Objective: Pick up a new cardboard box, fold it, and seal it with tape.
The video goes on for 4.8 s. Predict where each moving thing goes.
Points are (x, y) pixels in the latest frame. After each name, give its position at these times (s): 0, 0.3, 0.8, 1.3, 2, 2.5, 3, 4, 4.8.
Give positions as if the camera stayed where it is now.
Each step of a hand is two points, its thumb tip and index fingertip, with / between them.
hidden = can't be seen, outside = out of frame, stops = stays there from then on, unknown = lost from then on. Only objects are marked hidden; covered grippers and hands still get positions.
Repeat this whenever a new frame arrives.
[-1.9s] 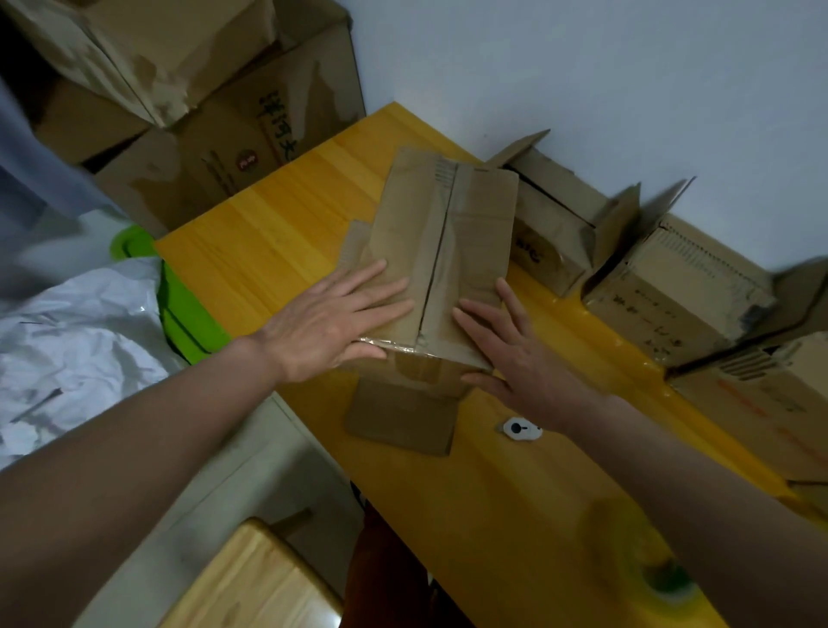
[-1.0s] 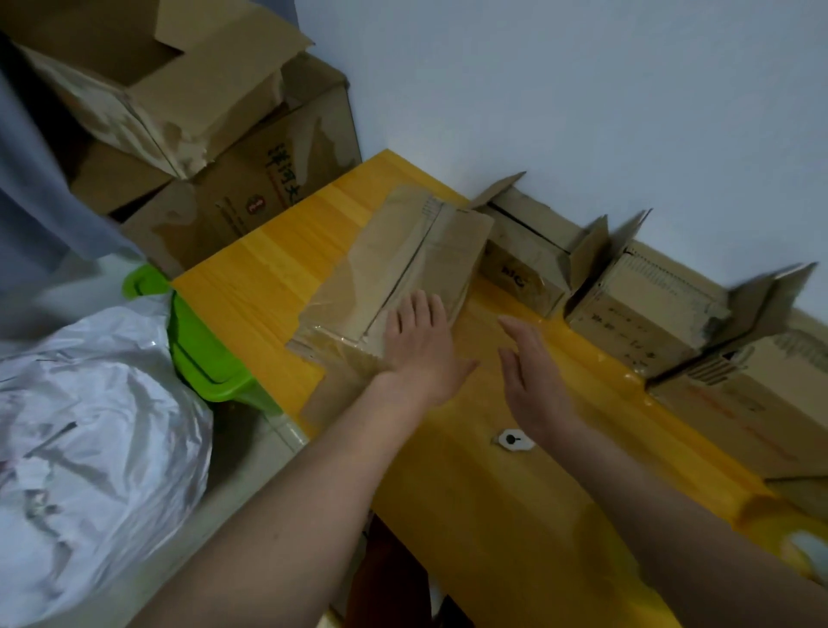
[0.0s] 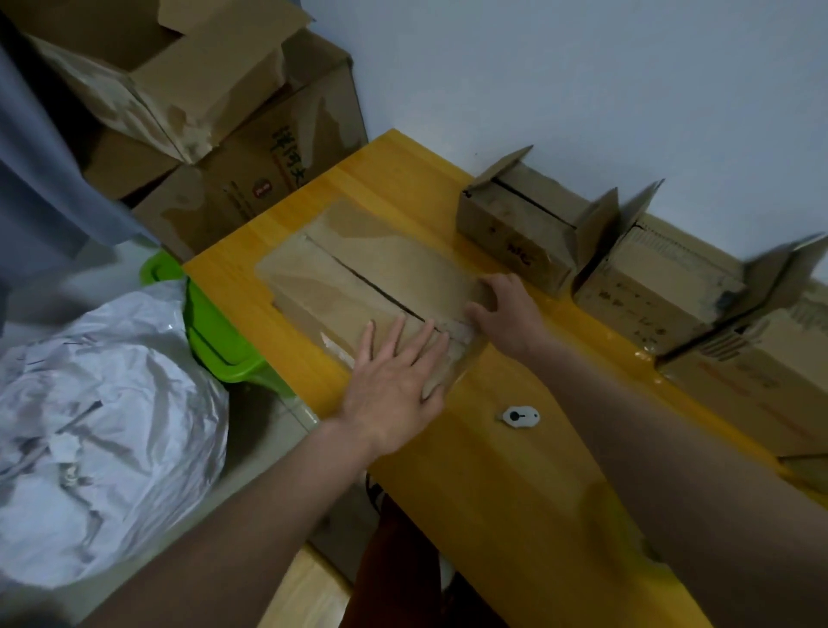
brown cardboard box with white shipping label: (375, 295) (424, 299) (432, 302) stops
yellowish tape roll with green core: (647, 532) (647, 532) (659, 526) (607, 498) (554, 474) (557, 473) (571, 468) (587, 435) (575, 375)
left hand: (446, 380)/(448, 324) (430, 402)/(460, 363) (525, 493)/(534, 475) (548, 474)/(573, 429) (501, 441)/(508, 460) (510, 449)/(513, 458) (482, 422)/(497, 433) (393, 425)/(391, 430) (348, 371)/(350, 384)
right hand: (468, 296)/(481, 273) (510, 350)/(506, 339) (635, 536)/(630, 529) (618, 542)/(602, 510) (573, 513)/(547, 475) (574, 508)/(551, 465) (560, 499)/(576, 447) (622, 444)/(612, 378) (607, 379)/(581, 328)

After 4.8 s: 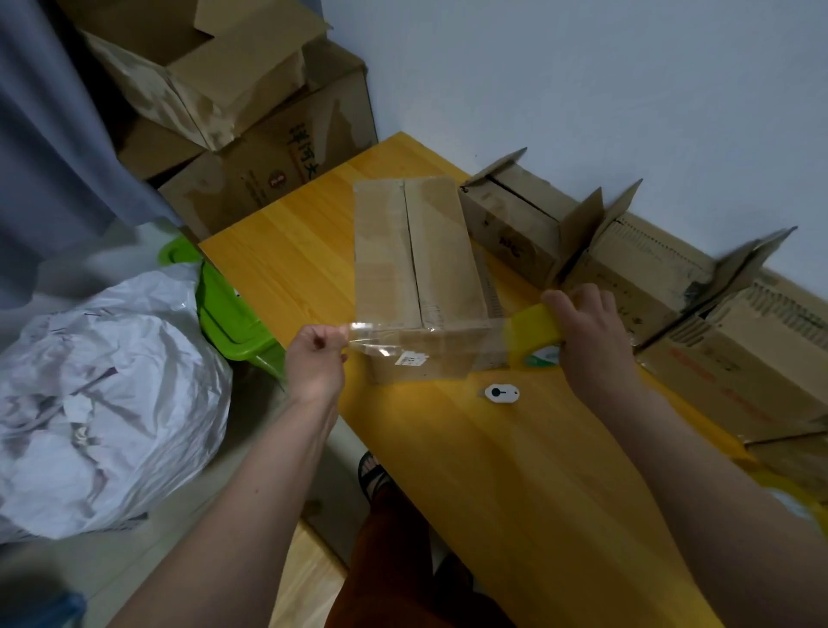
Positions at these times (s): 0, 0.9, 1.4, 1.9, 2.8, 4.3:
brown cardboard box with white shipping label: (423, 276) (423, 276) (392, 269) (375, 270) (441, 288) (450, 268)
yellowish tape roll with green core: (541, 337) (514, 330) (460, 356) (427, 384) (378, 398) (374, 363)
small white box cutter: (501, 392) (501, 392) hidden hidden (468, 309) (369, 283)
left hand: (340, 327)/(341, 335) (357, 337)/(361, 340) (337, 299)/(317, 289) (404, 336)/(335, 291) (385, 340)/(398, 293) (374, 337)/(371, 340)
right hand: (573, 347)/(551, 300) (539, 339)/(514, 294) (475, 359)/(461, 314) (433, 356)/(432, 339) (463, 313)/(468, 314) (367, 291)/(374, 289)

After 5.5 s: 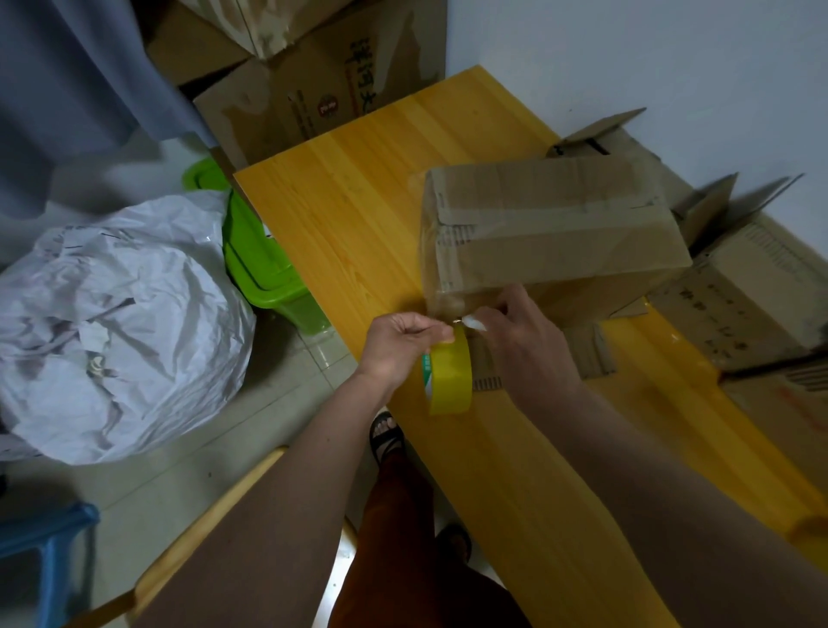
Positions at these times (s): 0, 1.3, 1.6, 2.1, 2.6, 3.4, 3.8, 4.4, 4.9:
brown cardboard box with white shipping label: (550, 249) (550, 249) (550, 249) (550, 249) (550, 249) (552, 263) (538, 261) (469, 260) (492, 290)
yellowish tape roll with green core: (448, 372) (634, 462) (695, 482) (752, 491) (767, 509) (682, 501) (676, 495) (667, 486) (667, 486)
small white box cutter: (475, 322) (569, 425) stops
left hand: (448, 332)/(447, 331) (596, 418)/(593, 356) (637, 438)/(571, 328) (680, 423)/(701, 403) (672, 398)/(690, 413) (530, 277)/(529, 250) (461, 181)/(446, 165) (375, 267)/(371, 256) (419, 335)/(405, 297)
right hand: (493, 342)/(486, 327) (610, 375)/(632, 409) (650, 385)/(667, 409) (678, 389)/(704, 415) (750, 403)/(747, 373) (650, 503)/(636, 490) (599, 273)/(592, 296) (533, 247)/(525, 253) (594, 318)/(554, 298)

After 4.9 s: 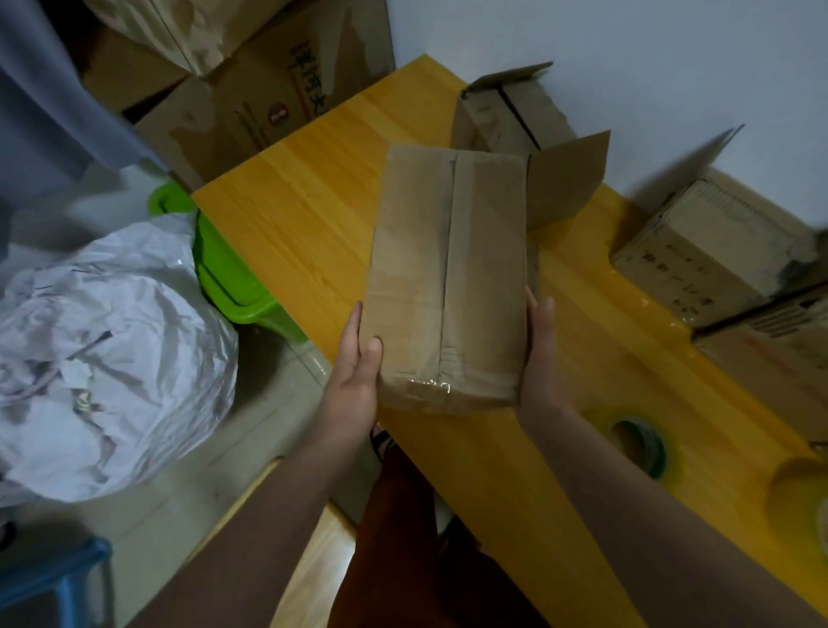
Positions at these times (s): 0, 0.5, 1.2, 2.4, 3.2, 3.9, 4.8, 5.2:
brown cardboard box with white shipping label: (449, 278) (450, 279) (455, 276) (455, 269) (455, 269) (456, 265) (435, 290) (451, 227)
left hand: (375, 333)/(359, 296) (430, 387)/(418, 318) (367, 405)/(397, 317) (439, 389)/(409, 305) (451, 374)/(473, 349) (456, 368)/(471, 354) (307, 249)/(296, 253) (293, 248)/(277, 234)
right hand: (543, 294)/(508, 279) (450, 384)/(449, 320) (405, 383)/(413, 289) (465, 376)/(484, 301) (523, 347)/(500, 308) (443, 236)/(435, 192) (551, 175)/(535, 217) (632, 188)/(589, 222)

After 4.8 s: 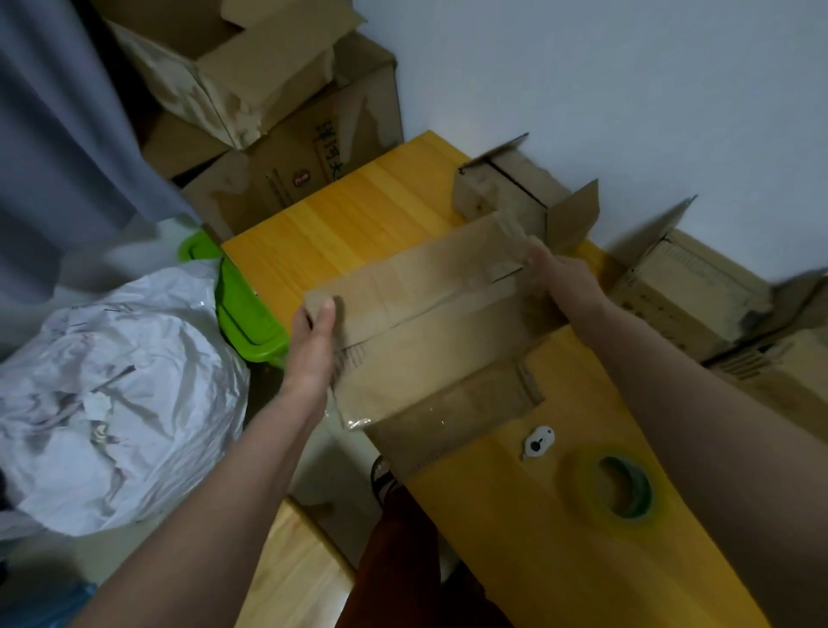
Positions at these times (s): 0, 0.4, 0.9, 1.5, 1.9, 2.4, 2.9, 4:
brown cardboard box with white shipping label: (433, 330) (446, 280) (444, 357) (456, 301) (448, 304) (339, 211) (371, 133) (467, 113)
left hand: (326, 293)/(314, 297) (315, 293)/(303, 282) (360, 330)/(331, 315) (370, 339)/(329, 309) (351, 299)/(318, 287) (285, 240)/(265, 223) (327, 157)/(306, 152) (446, 148)/(442, 113)
right hand: (527, 237)/(517, 270) (586, 250)/(560, 275) (534, 336)/(548, 330) (536, 354)/(561, 338) (545, 306)/(554, 269) (427, 205)/(417, 168) (450, 163)/(458, 119) (496, 160)/(516, 138)

